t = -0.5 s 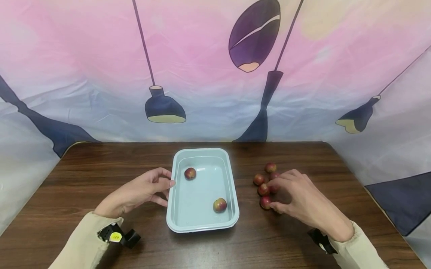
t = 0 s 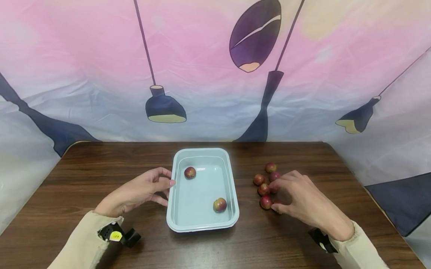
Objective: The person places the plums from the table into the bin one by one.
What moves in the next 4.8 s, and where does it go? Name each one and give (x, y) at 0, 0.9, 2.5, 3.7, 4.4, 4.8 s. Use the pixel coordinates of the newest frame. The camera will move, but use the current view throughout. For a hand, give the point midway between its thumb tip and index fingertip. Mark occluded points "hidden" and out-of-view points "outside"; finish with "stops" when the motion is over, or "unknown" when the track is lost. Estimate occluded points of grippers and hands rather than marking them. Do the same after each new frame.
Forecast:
right hand: (266, 200) (269, 201) (271, 210) (274, 212) (275, 207) (273, 205)

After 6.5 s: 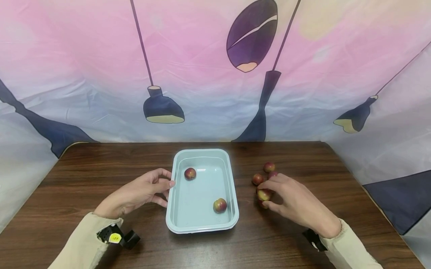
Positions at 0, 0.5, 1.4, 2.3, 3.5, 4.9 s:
yellow-red plum: (264, 194) (264, 192) (261, 191) (257, 189) (253, 187) (243, 190)
right hand: (258, 201) (256, 198) (253, 197) (249, 194) (243, 190) (235, 192)

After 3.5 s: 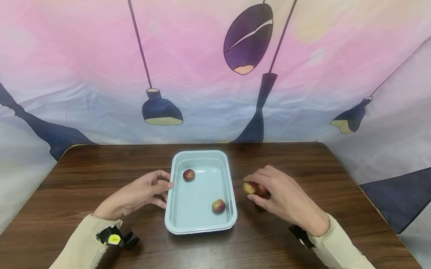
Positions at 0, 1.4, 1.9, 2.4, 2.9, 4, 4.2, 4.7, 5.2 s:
yellow-red plum: (251, 188) (241, 190) (238, 193) (233, 198) (230, 201) (204, 221) stops
right hand: (242, 190) (233, 193) (229, 195) (225, 201) (220, 204) (226, 202) (228, 200) (234, 196) (241, 193)

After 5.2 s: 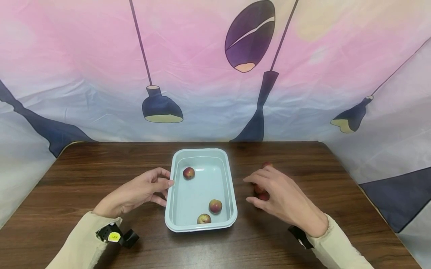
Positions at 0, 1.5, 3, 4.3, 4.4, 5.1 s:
right hand: (241, 192) (254, 197) (257, 202) (259, 209) (259, 208) (256, 202)

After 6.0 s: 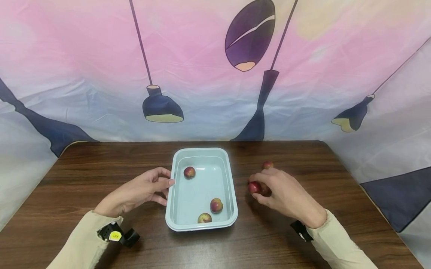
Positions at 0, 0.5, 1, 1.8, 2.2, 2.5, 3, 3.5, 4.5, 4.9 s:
dark red plum: (255, 188) (253, 183) (250, 180) (247, 179) (244, 179) (242, 182) (239, 185) (234, 189) (228, 197) (225, 200)
right hand: (247, 189) (245, 187) (243, 182) (239, 182) (238, 182) (235, 185) (232, 187) (227, 192) (220, 201) (219, 203)

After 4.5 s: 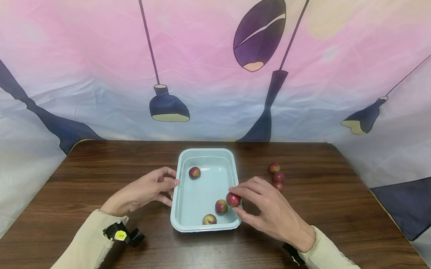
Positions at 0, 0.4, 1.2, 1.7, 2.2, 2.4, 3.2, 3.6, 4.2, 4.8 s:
dark red plum: (234, 199) (231, 202) (224, 200) stops
right hand: (226, 202) (224, 204) (230, 196) (237, 190) (241, 186) (242, 184) (246, 182) (247, 181) (250, 181) (252, 181)

